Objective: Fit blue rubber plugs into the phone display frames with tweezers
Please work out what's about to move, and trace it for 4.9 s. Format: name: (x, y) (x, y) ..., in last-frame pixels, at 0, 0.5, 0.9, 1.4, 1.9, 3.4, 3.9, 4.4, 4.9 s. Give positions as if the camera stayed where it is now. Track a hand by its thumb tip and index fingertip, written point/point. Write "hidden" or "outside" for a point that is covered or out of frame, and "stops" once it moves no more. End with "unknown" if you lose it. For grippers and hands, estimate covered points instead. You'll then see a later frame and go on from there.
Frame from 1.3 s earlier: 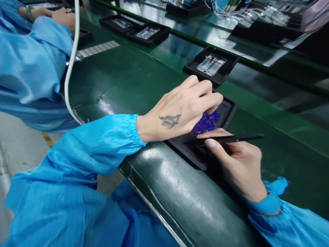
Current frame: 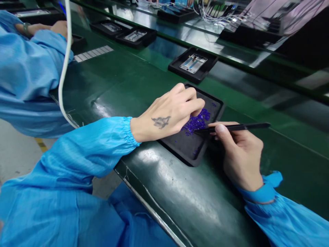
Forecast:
black tweezers: (234, 128) (232, 128) (234, 127) (235, 127) (236, 127) (237, 126) (242, 127) (229, 132) (228, 133)
right hand: (215, 124)/(208, 125) (215, 125)/(208, 123) (216, 124)/(210, 123) (218, 123)/(211, 123) (218, 123)/(212, 122) (223, 122)/(216, 123) (227, 122)/(219, 123) (212, 133)/(207, 139) (211, 132)/(206, 135)

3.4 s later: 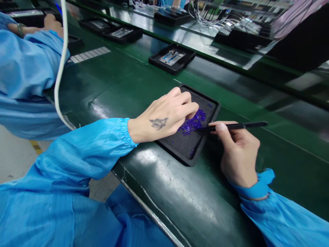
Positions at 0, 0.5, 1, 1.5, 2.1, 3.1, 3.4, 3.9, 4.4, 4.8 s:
black tweezers: (231, 126) (235, 126) (223, 132) (222, 133) (226, 132) (222, 135) (224, 135) (223, 137) (223, 135) (220, 137)
right hand: (218, 122)/(211, 123) (221, 122)/(214, 123) (207, 133)/(203, 139) (207, 132)/(201, 135) (209, 130)/(203, 132) (205, 135)/(203, 142) (207, 135)/(203, 140) (204, 136)/(200, 138) (205, 135)/(200, 136) (202, 138)/(198, 142)

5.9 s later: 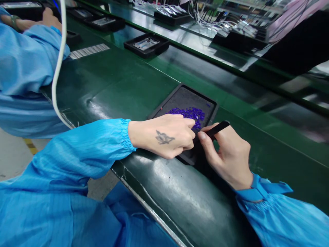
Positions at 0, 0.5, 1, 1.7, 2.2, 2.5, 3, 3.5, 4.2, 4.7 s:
black tweezers: (213, 131) (220, 128) (215, 128) (218, 127) (220, 128) (219, 128) (218, 131) (222, 128) outside outside
left hand: (182, 144)/(175, 149) (182, 143)/(175, 147) (182, 143)/(174, 147) (182, 141)/(174, 147) (181, 140)/(174, 146) (181, 140)/(174, 145) (189, 132)/(183, 139) (190, 125)/(185, 132) (176, 104)/(178, 113) outside
right hand: (200, 133)/(199, 136) (205, 131)/(203, 132) (202, 131)/(199, 130) (204, 130)/(200, 130) (207, 129)/(204, 132) (205, 130)/(201, 131) (201, 133)/(197, 134) (207, 128)/(201, 130) (326, 236)/(297, 210) outside

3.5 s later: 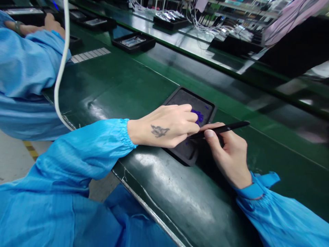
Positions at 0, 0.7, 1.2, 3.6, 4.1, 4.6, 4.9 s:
black tweezers: (220, 130) outside outside outside outside outside outside
left hand: (188, 127)/(184, 134) (175, 106)/(178, 115) outside (186, 139)/(184, 139) (278, 191)/(267, 192) (307, 232)/(275, 208) (300, 227)/(273, 206)
right hand: (205, 130)/(200, 132) (319, 233)/(292, 208) outside (311, 223)/(284, 209) outside outside/(319, 227) outside/(316, 225)

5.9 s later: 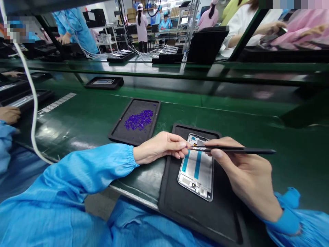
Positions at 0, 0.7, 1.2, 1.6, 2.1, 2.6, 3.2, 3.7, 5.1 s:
black tweezers: (231, 150) (225, 145) (225, 144) (233, 126) (218, 128) (217, 133) (220, 133) (218, 133) (217, 134)
phone display frame with blue strips: (197, 167) (197, 167) (197, 167) (198, 166) (205, 171) (208, 175) (208, 175) (208, 175) (211, 174)
left hand: (193, 144)/(190, 149) (195, 145)/(190, 151) (196, 146)/(190, 152) (191, 199)/(196, 183) (195, 197)/(197, 186) (203, 204)/(204, 191) (203, 208)/(198, 179) (206, 209)/(199, 178) (207, 204)/(198, 176)
right hand: (211, 146)/(204, 144) (207, 143)/(201, 145) (206, 143)/(201, 143) (220, 123)/(218, 127) (207, 127)/(205, 130) (204, 134)/(204, 136) (206, 134)/(205, 134) (206, 133)/(202, 136) (205, 135)/(202, 139)

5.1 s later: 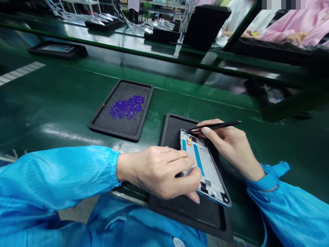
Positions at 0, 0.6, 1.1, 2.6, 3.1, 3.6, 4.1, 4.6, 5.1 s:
black tweezers: (214, 126) (226, 120) (328, 136) hidden (223, 213) (294, 147) (224, 124) (227, 126) (231, 129)
black foam phone tray: (192, 170) (195, 171) (192, 149) (164, 70) stops
phone display frame with blue strips: (203, 166) (194, 167) (190, 144) (165, 69) stops
black foam phone tray: (271, 96) (271, 96) (271, 96) (271, 91) (234, 87) (203, 153) (194, 169) stops
phone display frame with blue strips: (274, 95) (274, 95) (274, 95) (276, 90) (234, 82) (197, 144) (193, 166) stops
left hand: (203, 202)/(193, 171) (191, 212)/(183, 184) (175, 185)/(168, 172) (264, 112)/(267, 104) (215, 98)/(218, 91) (171, 172)/(173, 168) (191, 190)/(192, 189) (131, 108)/(129, 109) (139, 117)/(137, 120)
right hand: (202, 126)/(196, 131) (213, 118)/(204, 118) (303, 129)/(276, 121) unknown

